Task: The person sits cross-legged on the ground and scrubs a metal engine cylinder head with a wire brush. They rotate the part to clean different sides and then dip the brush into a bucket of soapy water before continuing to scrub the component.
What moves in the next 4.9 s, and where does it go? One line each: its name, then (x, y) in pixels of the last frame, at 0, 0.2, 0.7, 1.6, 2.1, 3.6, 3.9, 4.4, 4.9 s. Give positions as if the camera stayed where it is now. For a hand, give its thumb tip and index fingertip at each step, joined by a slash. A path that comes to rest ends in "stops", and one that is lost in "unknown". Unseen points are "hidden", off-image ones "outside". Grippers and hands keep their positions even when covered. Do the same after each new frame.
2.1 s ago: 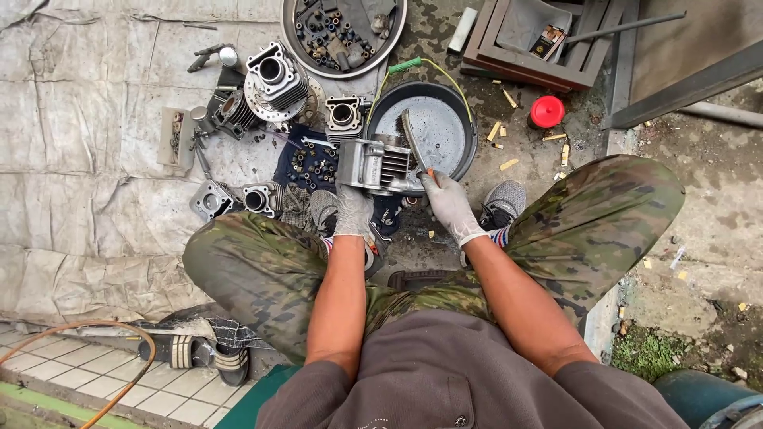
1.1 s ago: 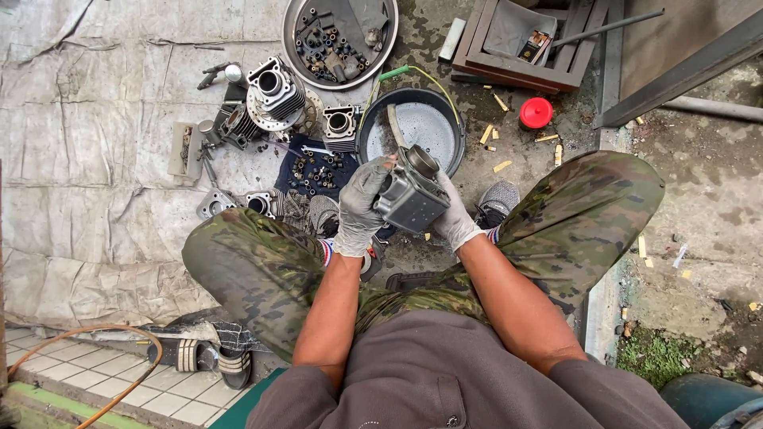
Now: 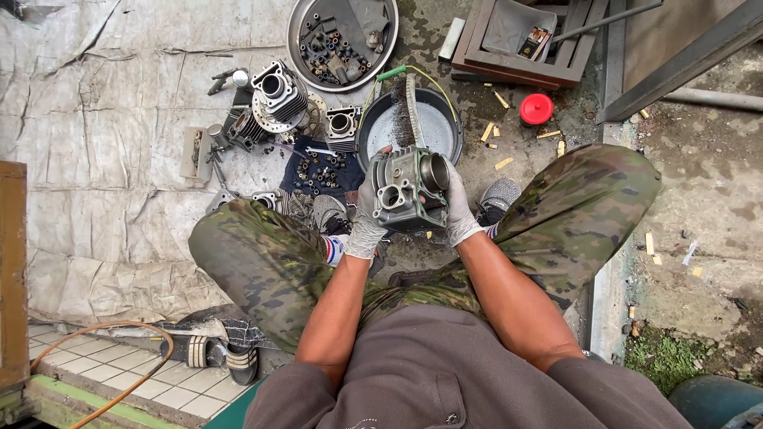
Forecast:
wire brush with orange handle: (414, 123) (414, 122) (416, 118) (416, 121) (412, 121) (424, 133) (423, 131) (426, 129) (432, 129)
left hand: (407, 176)/(373, 135) (418, 188)/(379, 141) (419, 195)/(392, 154) (422, 190)/(392, 151) (426, 211)/(390, 158) (410, 198)/(373, 147) (408, 191)/(371, 147) (403, 194)/(375, 154) (397, 191)/(376, 146)

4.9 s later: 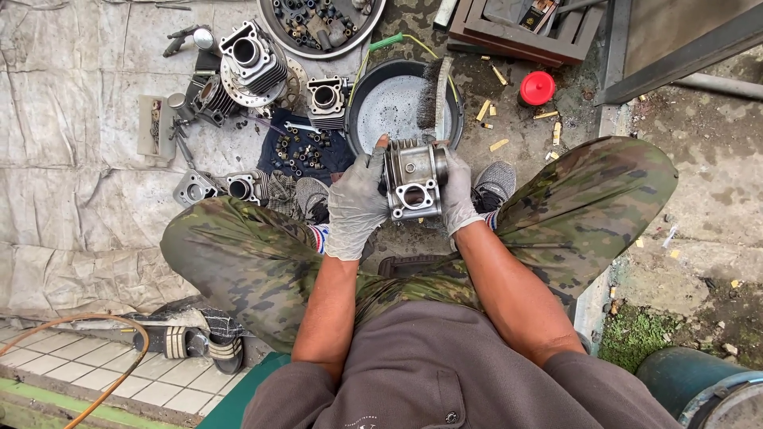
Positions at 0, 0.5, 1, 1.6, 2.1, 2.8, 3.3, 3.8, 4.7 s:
finned metal engine cylinder head: (415, 179) (414, 178) (420, 176) (421, 175) (404, 162) (392, 192) (396, 194) (389, 196) (379, 178)
wire brush with orange handle: (439, 116) (440, 116) (447, 115) (453, 112) (455, 118) (399, 122) (395, 135) (404, 137) (390, 138)
left hand: (403, 188)/(383, 139) (386, 186)/(382, 142) (398, 191)/(391, 136) (386, 221)/(387, 152) (416, 196)/(384, 156) (388, 215)/(390, 157) (389, 215)/(404, 160) (372, 203)/(398, 172) (362, 178)/(376, 150)
right hand: (434, 144)/(429, 149) (436, 146)/(431, 153) (444, 145)/(437, 152) (445, 143)/(439, 146) (437, 145)/(435, 143) (415, 150)/(413, 146) (409, 159)/(406, 157) (409, 164)/(415, 160) (399, 163)/(405, 158)

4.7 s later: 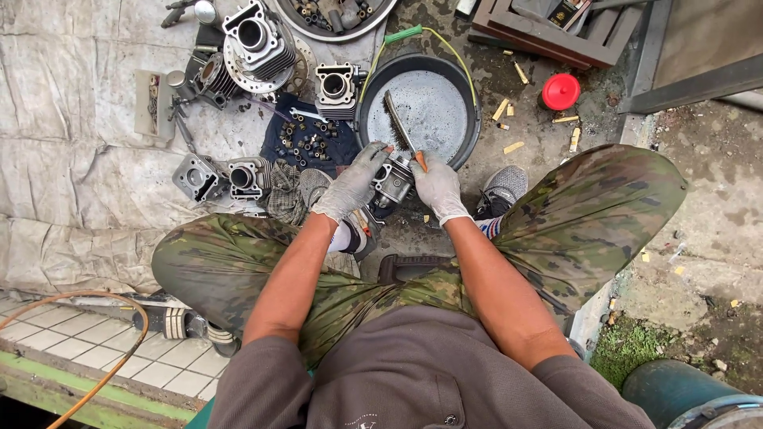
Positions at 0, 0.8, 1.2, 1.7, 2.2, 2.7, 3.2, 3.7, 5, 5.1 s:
finned metal engine cylinder head: (392, 180) (387, 176) (385, 174) (389, 175) (392, 176) (390, 169) (391, 168) (390, 163) stops
wire brush with orange handle: (405, 136) (403, 135) (403, 134) (290, 188) (392, 145) (447, 122) (437, 152) (441, 142) (420, 186) (420, 185)
left hand: (375, 179)/(392, 151) (377, 186)/(370, 184) (395, 180)/(382, 173) (395, 178)/(382, 170) (393, 178)/(383, 169) (378, 168)/(372, 162) (384, 168)/(379, 161) (385, 162)/(382, 155) (374, 151)/(381, 154) (373, 151)/(380, 154)
right hand: (413, 164)/(420, 157) (411, 161)/(418, 153) (413, 163)/(419, 153) (363, 233)/(348, 203) unknown

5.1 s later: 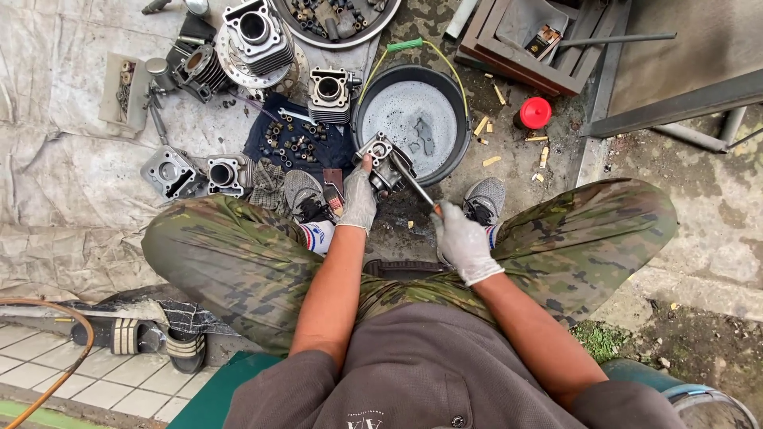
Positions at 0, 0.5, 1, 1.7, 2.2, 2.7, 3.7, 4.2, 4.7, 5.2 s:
wire brush with orange handle: (415, 186) (423, 193) (423, 196) (420, 199) (425, 195) (423, 197) (420, 194) (422, 195) (417, 201) (416, 202)
right hand: (433, 218)/(437, 206) (438, 228)/(441, 215) (442, 233)/(441, 218) (439, 229)/(441, 218) (445, 223)/(446, 211) (443, 229)/(442, 214) (440, 225)/(441, 209) (436, 228)/(439, 217) (433, 225)/(436, 220) (433, 230)/(435, 222)

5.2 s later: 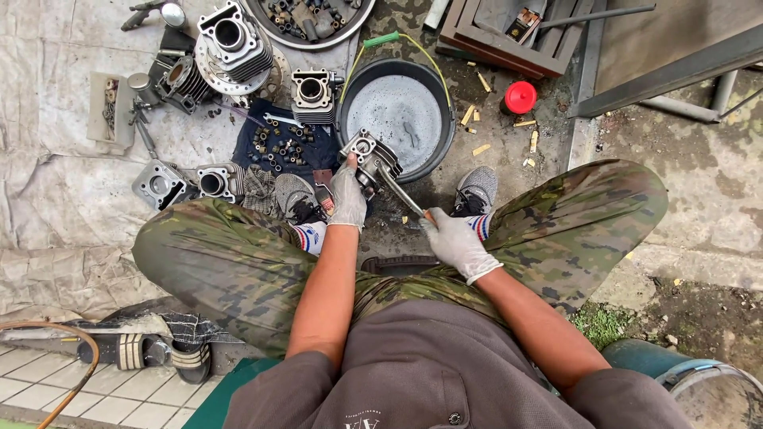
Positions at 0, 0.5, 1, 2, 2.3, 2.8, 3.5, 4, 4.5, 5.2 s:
wire brush with orange handle: (403, 194) (402, 197) (411, 187) (398, 182) (402, 179) (400, 188) (404, 178) (402, 178) (402, 171) (415, 188)
right hand: (422, 221)/(424, 213) (421, 222)/(423, 213) (428, 213)/(430, 206) (415, 207)/(416, 197) (424, 203)/(426, 193) (424, 202)/(425, 201) (422, 201)/(426, 195) (423, 193)/(424, 196) (423, 198)/(425, 185) (435, 213)/(437, 200)

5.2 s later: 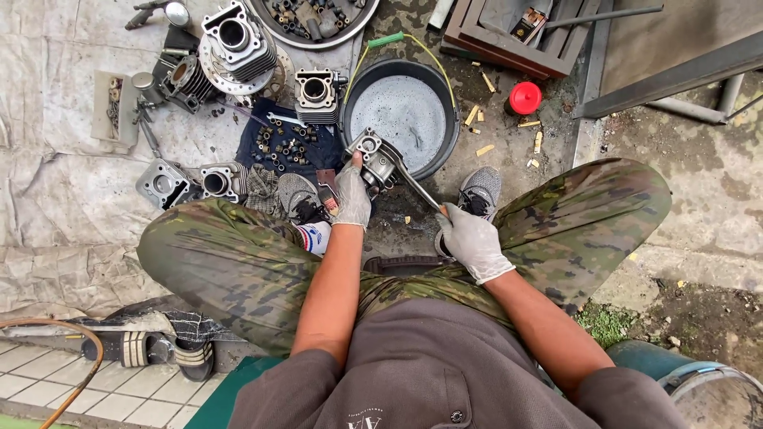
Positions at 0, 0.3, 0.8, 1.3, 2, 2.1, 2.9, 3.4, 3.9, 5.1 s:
wire brush with orange handle: (420, 191) (409, 176) (416, 191) (410, 179) (419, 187) (410, 179) (402, 193) (399, 189) (404, 194) (392, 187)
right hand: (440, 216)/(442, 203) (430, 206)/(432, 192) (432, 214)/(435, 205) (429, 206)/(432, 193) (435, 211)/(438, 198) (430, 206)/(432, 192) (426, 218)/(426, 206) (418, 210)/(420, 206) (426, 216)/(428, 209) (414, 215)/(417, 203)

